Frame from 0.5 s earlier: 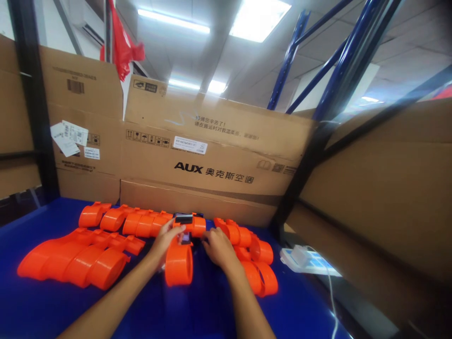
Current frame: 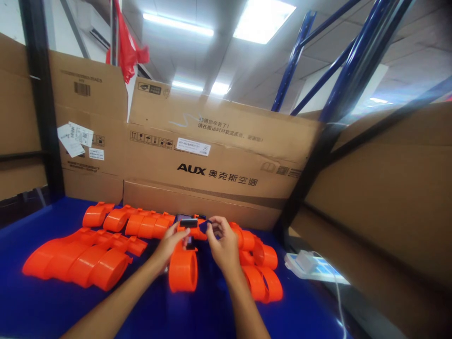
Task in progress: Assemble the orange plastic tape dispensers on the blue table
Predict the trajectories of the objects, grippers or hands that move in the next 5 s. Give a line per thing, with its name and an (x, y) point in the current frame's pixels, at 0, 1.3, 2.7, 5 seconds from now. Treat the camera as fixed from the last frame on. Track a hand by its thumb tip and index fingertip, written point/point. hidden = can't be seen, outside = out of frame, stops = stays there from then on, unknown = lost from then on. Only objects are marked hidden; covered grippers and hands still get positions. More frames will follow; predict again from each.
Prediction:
orange tape dispenser: (184, 262) (186, 259) (177, 267) (191, 251)
small blue plastic piece: (204, 227) (196, 224) (184, 226) (174, 223)
left hand: (191, 229)/(189, 229) (189, 225)/(186, 224) (183, 223)/(194, 222) (178, 222)/(178, 211)
right hand: (209, 224)/(209, 219) (200, 233)/(196, 231) (203, 225)/(200, 229) (200, 232)/(200, 214)

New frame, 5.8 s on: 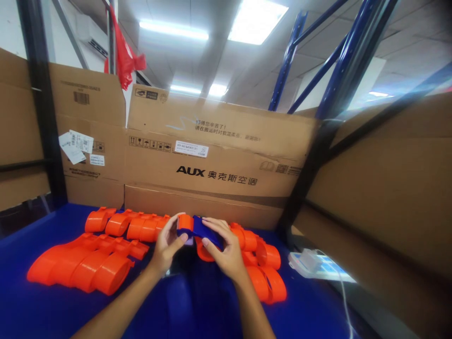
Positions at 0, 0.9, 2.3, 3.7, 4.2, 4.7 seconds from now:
orange tape dispenser: (197, 238) (194, 226) (204, 241) (220, 215) (222, 227) (218, 233)
black plastic blade cover: hidden hidden (198, 206) (213, 197) hidden hidden
blue plastic guard plate: (208, 234) (198, 237) (203, 224) hidden hidden hidden
left hand: (186, 233)/(183, 215) (187, 230)/(180, 215) (194, 248)/(197, 219) (178, 218)/(178, 212) (175, 219)/(178, 219) (177, 221)/(180, 221)

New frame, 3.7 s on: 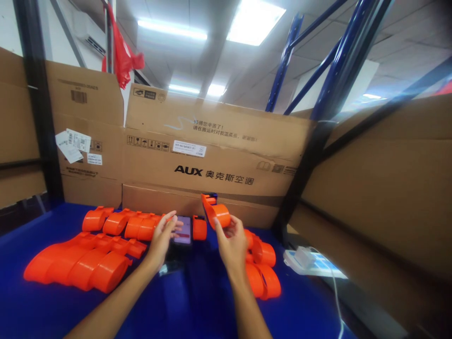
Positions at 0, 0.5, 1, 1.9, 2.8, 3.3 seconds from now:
orange tape dispenser: (217, 214) (220, 226) (215, 232) stops
orange tape dispenser: hidden hidden hidden (228, 232) (186, 225) (167, 221)
left hand: (175, 217)/(176, 212) (173, 218)/(175, 218) (175, 220)/(177, 220) (181, 224)/(183, 225) (179, 221)/(185, 214) (157, 214)/(168, 205)
right hand: (216, 220)/(224, 214) (218, 221)/(229, 218) (214, 224)/(224, 221) (230, 232)/(233, 227) (186, 243)/(192, 242) (187, 262)/(178, 265)

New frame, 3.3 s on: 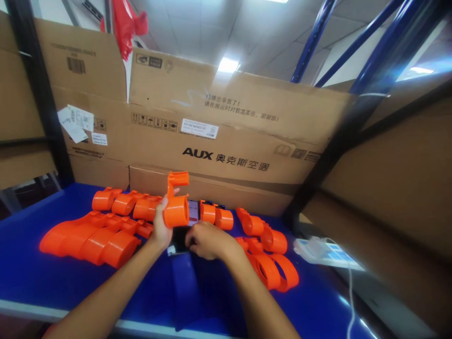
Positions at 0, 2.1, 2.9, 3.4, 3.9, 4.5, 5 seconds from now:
orange tape dispenser: (177, 205) (188, 226) (184, 232) (194, 236) (194, 241) (196, 242) (192, 246)
metal cutter blade: hidden hidden (213, 221) (217, 207) (222, 209) (219, 211) (214, 213)
left hand: (165, 197)/(176, 189) (184, 206)/(181, 210) (183, 204)/(184, 213) (192, 210)/(194, 213) (196, 213)/(197, 214) (197, 214)/(198, 218) (196, 214)/(197, 219)
right hand: (196, 246)/(187, 248) (201, 276)/(198, 266) (212, 218)/(213, 222) (220, 209)/(223, 204) (224, 211)/(224, 207) (221, 212)/(220, 208) (217, 215)/(216, 210)

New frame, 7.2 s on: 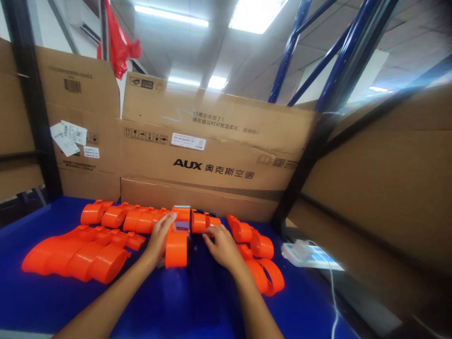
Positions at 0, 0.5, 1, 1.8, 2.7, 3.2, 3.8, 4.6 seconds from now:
orange tape dispenser: (177, 242) (174, 239) (171, 235) (189, 260) (183, 261) (183, 255) stops
metal cutter blade: (182, 207) (177, 204) (172, 201) (192, 217) (187, 217) hidden hidden hidden
black plastic blade cover: hidden hidden (198, 240) (194, 222) (189, 222) (184, 217) stops
right hand: (205, 233)/(203, 235) (183, 254)/(180, 249) (191, 238)/(191, 239) (199, 227)/(197, 219) (193, 228)/(191, 217) (209, 240)/(205, 238) (209, 246)/(203, 242) (203, 229)/(203, 223)

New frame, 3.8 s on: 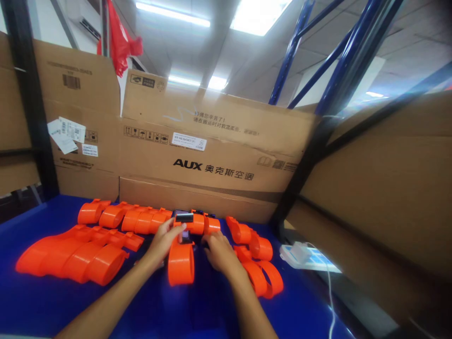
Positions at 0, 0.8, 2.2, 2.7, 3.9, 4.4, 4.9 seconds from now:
orange tape dispenser: (182, 256) (182, 258) (184, 257) (184, 258) (181, 271) (180, 267) (176, 255)
small blue plastic piece: hidden (204, 224) (196, 224) (194, 224) (197, 230) (192, 227) (175, 218)
left hand: (187, 223)/(184, 227) (187, 224)/(185, 228) (188, 223)/(187, 225) (188, 224)/(188, 224) (194, 230)/(198, 224) (189, 224)/(194, 225) (177, 213)/(185, 220)
right hand: (208, 248)/(202, 244) (204, 230)/(204, 225) (199, 229)/(197, 230) (200, 229)/(198, 233) (200, 226)/(201, 223) (211, 218)/(205, 217) (198, 246)/(198, 235)

